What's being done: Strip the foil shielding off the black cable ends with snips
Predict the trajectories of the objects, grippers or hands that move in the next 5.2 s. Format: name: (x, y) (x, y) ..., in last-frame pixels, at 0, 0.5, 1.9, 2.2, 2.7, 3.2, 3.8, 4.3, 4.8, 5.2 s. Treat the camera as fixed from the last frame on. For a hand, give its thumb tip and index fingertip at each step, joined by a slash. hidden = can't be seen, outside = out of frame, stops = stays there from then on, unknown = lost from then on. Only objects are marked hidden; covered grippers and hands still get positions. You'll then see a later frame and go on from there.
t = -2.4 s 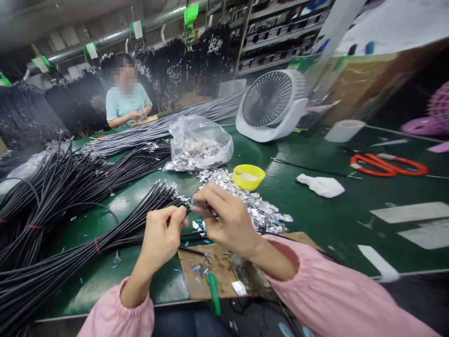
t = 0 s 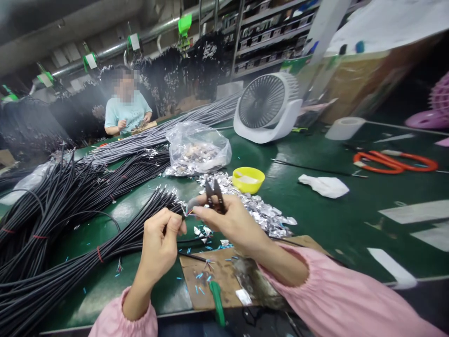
small dark snips: (215, 199) (208, 221) (213, 210) (214, 216) (215, 223) (215, 222) (215, 223) (218, 211) (218, 213) (212, 223)
left hand: (178, 215)/(184, 237) (175, 214)/(179, 203) (178, 223)/(190, 209) (173, 219)/(179, 214) (172, 221)/(180, 217) (173, 221)/(181, 217) (172, 220)/(181, 224) (183, 223)/(188, 226) (186, 222)/(190, 225) (180, 219)/(188, 224)
right hand: (191, 211)/(191, 218) (189, 215)/(184, 225) (187, 213)/(191, 223) (192, 210)/(179, 207) (190, 215)/(178, 220) (189, 214)/(178, 220) (190, 214)/(180, 219) (192, 214)/(196, 223) (194, 213)/(195, 224) (196, 218)/(189, 223)

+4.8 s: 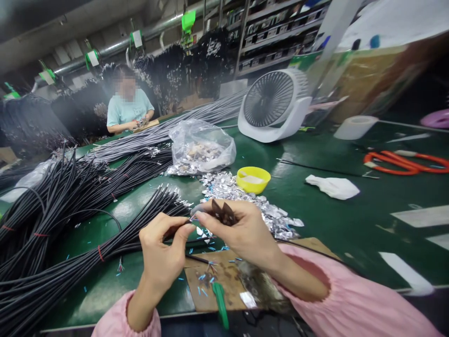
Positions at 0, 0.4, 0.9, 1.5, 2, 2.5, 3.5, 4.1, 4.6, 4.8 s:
small dark snips: (224, 213) (217, 224) (221, 213) (208, 226) (225, 226) (224, 205) (227, 214) (229, 223) (225, 220) (223, 223)
left hand: (190, 222)/(193, 225) (183, 220)/(191, 224) (192, 223)/(192, 237) (186, 218)/(184, 242) (191, 223)/(189, 234) (182, 213)/(176, 243) (186, 215)/(190, 229) (189, 219)/(190, 225) (191, 221)/(191, 224) (191, 222)/(192, 225)
right hand: (198, 213)/(199, 225) (200, 218)/(192, 224) (192, 217)/(202, 236) (195, 214)/(193, 226) (195, 216)/(209, 233) (203, 198)/(208, 215) (202, 202)/(198, 205) (202, 211)/(195, 212) (198, 216)/(193, 216) (197, 216)/(192, 218)

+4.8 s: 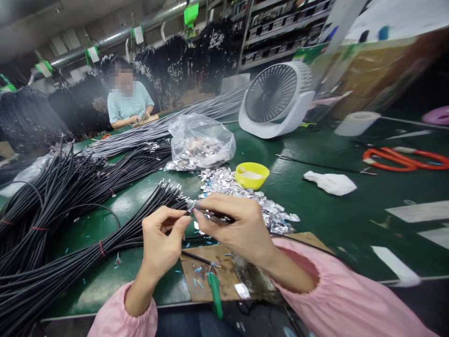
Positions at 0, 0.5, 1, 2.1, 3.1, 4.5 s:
small dark snips: (220, 216) (241, 201) (204, 210) (216, 211) (215, 218) (218, 217)
left hand: (189, 216)/(189, 219) (179, 203)/(184, 216) (165, 217)/(169, 219) (177, 211)/(177, 212) (176, 211)/(185, 226) (177, 207)/(172, 235)
right hand: (195, 210)/(190, 212) (212, 192)/(206, 201) (193, 203)/(203, 216) (191, 205)/(188, 207) (196, 208)/(184, 206) (194, 208)/(186, 213)

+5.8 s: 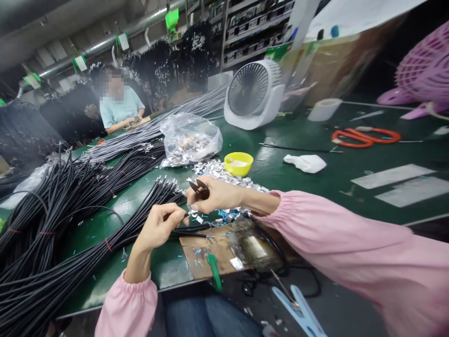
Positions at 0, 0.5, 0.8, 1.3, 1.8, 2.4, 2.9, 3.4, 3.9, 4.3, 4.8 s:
small dark snips: (200, 190) (211, 193) (196, 191) (201, 196) (200, 188) (202, 202) (203, 204) (206, 202) (207, 196) (203, 198) (197, 196)
black cable: (182, 216) (170, 198) (167, 200) (173, 203) (169, 205) (164, 207) (166, 207) (167, 206) (168, 204) (167, 206) (172, 207)
left hand: (189, 210)/(186, 226) (170, 196)/(172, 199) (180, 198)/(177, 206) (183, 203)/(179, 210) (173, 203)/(175, 209) (160, 205)/(169, 207) (161, 206)/(170, 207) (169, 206)/(174, 208) (171, 204)/(175, 208) (170, 205)/(171, 211) (178, 207)/(178, 210)
right hand: (193, 208)/(193, 212) (191, 196)/(197, 204) (184, 191)/(178, 195) (184, 196)/(179, 201) (177, 194)/(189, 204) (179, 196)/(174, 202) (179, 197)/(175, 210) (183, 195)/(176, 200) (183, 192)/(181, 198) (181, 195)/(179, 195) (174, 196)/(185, 209)

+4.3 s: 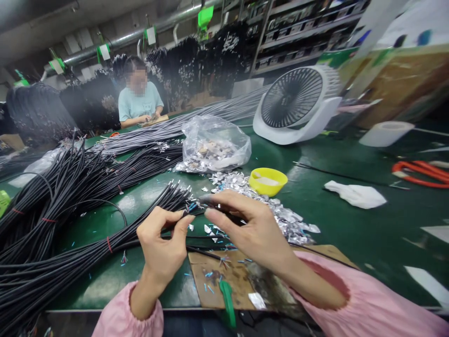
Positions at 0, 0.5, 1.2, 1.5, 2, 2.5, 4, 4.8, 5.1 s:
small dark snips: (232, 216) (225, 212) (214, 217) (218, 216) (226, 211) hidden (230, 220) (209, 230) (224, 200)
left hand: (187, 215)/(186, 221) (195, 218)/(195, 222) (193, 214)/(192, 222) (195, 214)/(188, 223) (196, 221)/(195, 221) (187, 217)/(195, 206) (182, 208)/(189, 221) (201, 211)/(191, 232) (204, 215)/(195, 224)
right hand: (203, 207)/(199, 205) (197, 208)/(205, 223) (192, 205)/(205, 221) (199, 196)/(211, 212) (199, 211)/(211, 221) unknown

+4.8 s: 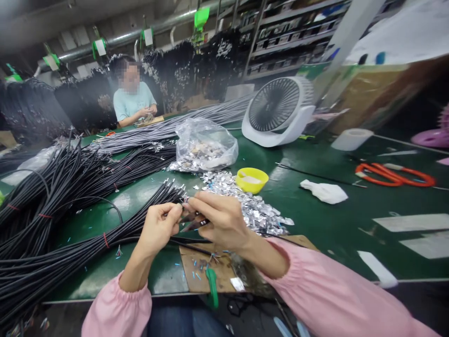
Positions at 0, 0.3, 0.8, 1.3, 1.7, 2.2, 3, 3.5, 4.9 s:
small dark snips: (196, 221) (210, 194) (221, 201) (215, 210) (221, 211) (219, 209) (218, 201) (218, 193) (218, 201)
left hand: (189, 204)/(181, 224) (192, 208)/(185, 217) (183, 205)/(180, 212) (182, 207)/(182, 212) (183, 206)/(181, 212) (182, 205)/(180, 212) (184, 208)/(185, 213) stops
right hand: (189, 205)/(191, 217) (188, 197)/(195, 214) (198, 191)/(196, 196) (196, 202)/(191, 203) (200, 199)/(193, 200) (195, 203)/(192, 206) (198, 199)/(198, 211) (196, 194)/(200, 209) (195, 204)/(195, 212)

